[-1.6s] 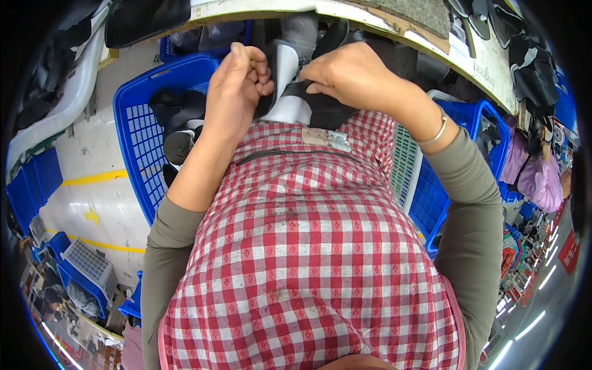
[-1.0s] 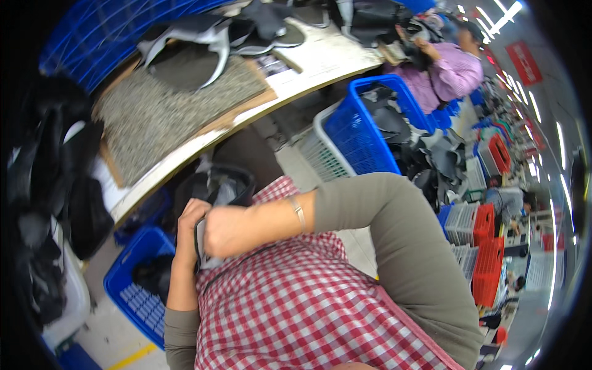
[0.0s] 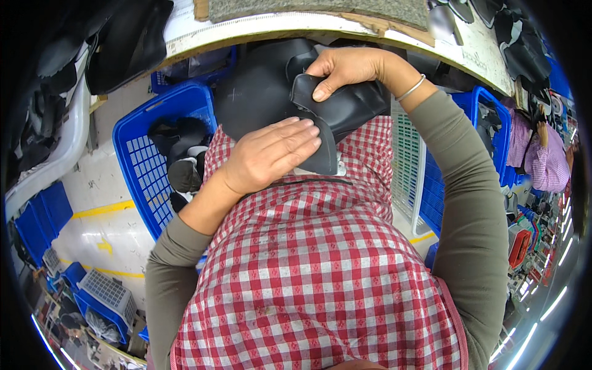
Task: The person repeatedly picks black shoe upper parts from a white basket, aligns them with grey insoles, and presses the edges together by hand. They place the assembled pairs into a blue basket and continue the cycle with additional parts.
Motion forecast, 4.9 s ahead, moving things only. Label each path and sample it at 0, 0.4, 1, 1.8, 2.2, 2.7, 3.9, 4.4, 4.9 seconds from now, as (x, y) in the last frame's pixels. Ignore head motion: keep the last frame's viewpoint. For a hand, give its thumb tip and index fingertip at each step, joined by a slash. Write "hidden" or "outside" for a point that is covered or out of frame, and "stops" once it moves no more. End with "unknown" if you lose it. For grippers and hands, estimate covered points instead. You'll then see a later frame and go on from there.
black shoe upper with grey lining: (296, 97) (305, 100) (306, 110) (310, 116) (310, 116) (306, 115) (305, 117) (302, 113) (299, 112)
left hand: (293, 152)/(308, 141) (287, 121)/(294, 109) (308, 93)/(306, 91) (301, 95)/(312, 90) (303, 95)/(310, 88) (305, 102)/(306, 95) (309, 114)/(320, 89) (329, 82)/(335, 73) (322, 78)/(331, 77)
right hand: (316, 103)/(303, 99) (334, 107)/(329, 93) (329, 103)/(327, 92) (328, 102)/(337, 87) (329, 99)/(336, 82) (328, 84)/(338, 62) (341, 98)/(357, 88) (337, 97)/(355, 85) (335, 98)/(354, 86)

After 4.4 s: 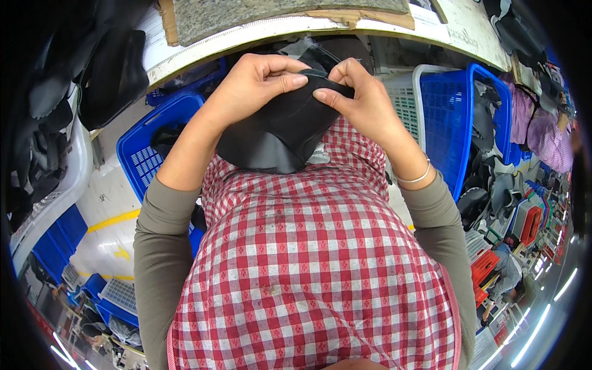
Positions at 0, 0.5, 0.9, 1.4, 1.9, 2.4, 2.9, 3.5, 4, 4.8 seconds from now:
black shoe upper with grey lining: (282, 116) (280, 115) (289, 117) (267, 125) (264, 128) (274, 129) outside outside outside outside
left hand: (303, 82)/(310, 72) (297, 79)/(307, 76) (296, 95)/(284, 95) (298, 85)/(300, 85) (283, 79)/(278, 83) (291, 117)/(292, 106) (263, 16)/outside (225, 35)/(243, 12) (201, 16)/outside (178, 74)/(179, 51)
right hand: (315, 95)/(333, 80) (313, 96)/(332, 81) (311, 95)/(324, 91) (291, 109)/(304, 85) (285, 107)/(303, 90) (317, 124)/(312, 100) (273, 28)/(268, 21) (296, 39)/(283, 5) (486, 48)/(475, 46) outside/(377, 1)

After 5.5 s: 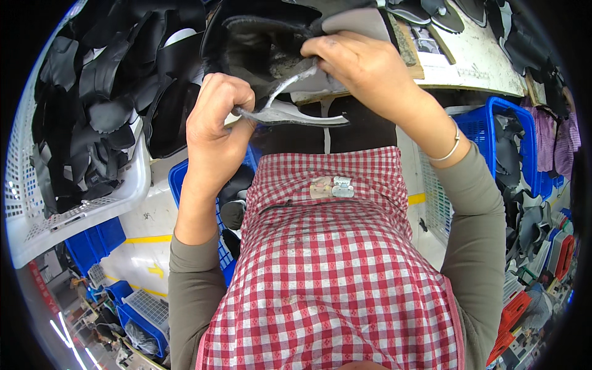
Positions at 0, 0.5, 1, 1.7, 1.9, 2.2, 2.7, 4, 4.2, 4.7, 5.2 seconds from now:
black shoe upper with grey lining: (282, 63) (292, 74) (305, 98) (299, 73) (304, 16) (277, 28) (282, 38) (312, 26) (311, 70) (320, 84) (328, 133)
left hand: (250, 118)/(249, 107) (255, 125)/(265, 117) (281, 150)/(284, 132) (256, 33)/outside (383, 188)/(395, 145) (316, 81)/(343, 57) (301, 92)/(301, 86) (293, 55)/(295, 39) (290, 68)/(308, 66) (239, 90)/(234, 93) (310, 173)/(309, 154)
right hand: (326, 65)/(301, 49) (332, 93)/(321, 82) (342, 122)/(334, 113) (325, 58)/(328, 42) (340, 7)/(341, 15) (351, 61)/(347, 52) (321, 57)/(317, 63) (329, 34)/(325, 39) (326, 52)/(322, 53) (347, 92)/(367, 82) (349, 174)/(353, 170)

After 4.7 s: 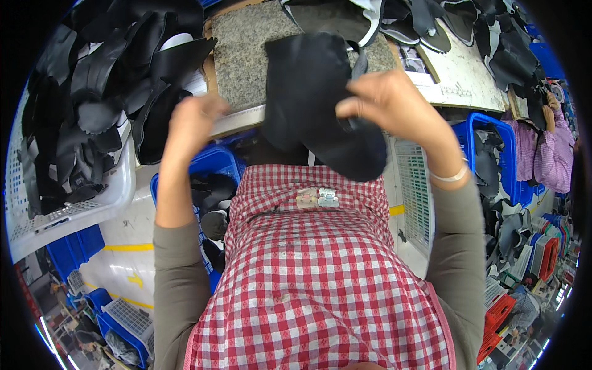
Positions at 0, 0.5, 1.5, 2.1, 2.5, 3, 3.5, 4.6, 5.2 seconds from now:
black shoe upper with grey lining: (314, 102) (318, 149) (326, 161) (326, 162) (327, 165) (323, 194) (330, 190) (338, 187) (341, 188)
left hand: (230, 102)/(225, 103) (298, 188)/(297, 169) (304, 184)/(318, 171) (305, 180)/(318, 171) (313, 176)/(315, 173) (308, 171)/(319, 170) (325, 164)/(332, 166) (322, 176)/(319, 157) (337, 163)/(335, 155)
right hand: (340, 111)/(360, 102) (337, 189)/(341, 186) (324, 184)/(341, 181) (322, 181)/(338, 179) (318, 177)/(324, 154) (351, 197)/(352, 191) (344, 191)/(341, 185) (331, 182)/(344, 168) (339, 177)/(347, 177)

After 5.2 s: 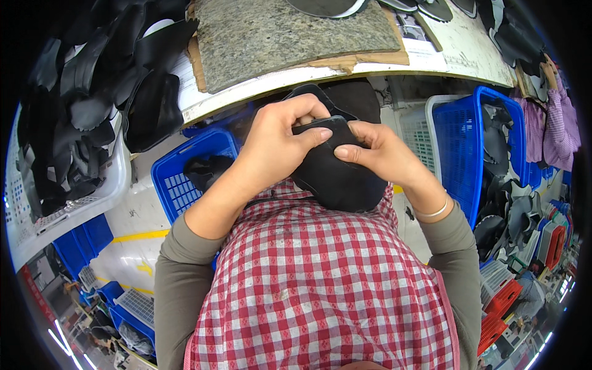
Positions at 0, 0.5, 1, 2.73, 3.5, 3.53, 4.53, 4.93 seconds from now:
black shoe upper with grey lining: (335, 162) (322, 162) hidden hidden hidden hidden hidden hidden
black shoe upper with grey lining: (326, 7) (326, 7) (326, 7) (300, 48) (277, 44) stops
left hand: (328, 134)/(325, 125) (320, 147)/(315, 138) unknown
right hand: (332, 150)/(342, 150) (337, 162)/(345, 158) (310, 66)/(314, 39) (379, 2)/(379, 13) (327, 74)/(309, 96) (329, 71)/(315, 91) (319, 62)/(300, 48) (323, 70)/(306, 58)

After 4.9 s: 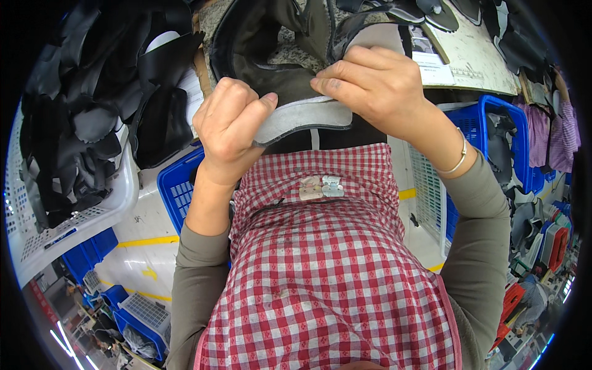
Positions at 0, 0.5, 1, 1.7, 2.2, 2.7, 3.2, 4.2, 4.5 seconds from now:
black shoe upper with grey lining: (291, 65) (298, 41) (301, 35) (280, 29) (272, 58) (249, 73) (335, 122) (327, 145) (324, 146)
left hand: (269, 112)/(270, 99) (247, 33)/outside (300, 81)/(322, 60) (271, 73)/(281, 56) (264, 80)/(281, 79) (220, 75)/(219, 67) (173, 121)/(192, 118) (299, 177)/(300, 161) (289, 176)/(293, 172)
right hand: (335, 92)/(319, 80) (332, 41)/(334, 29) (350, 43)/(333, 45) (308, 38)/(308, 46) (307, 47)/(305, 50) (284, 71)/(283, 73) (363, 171)/(375, 164) (343, 183)/(346, 181) (340, 182)/(346, 181)

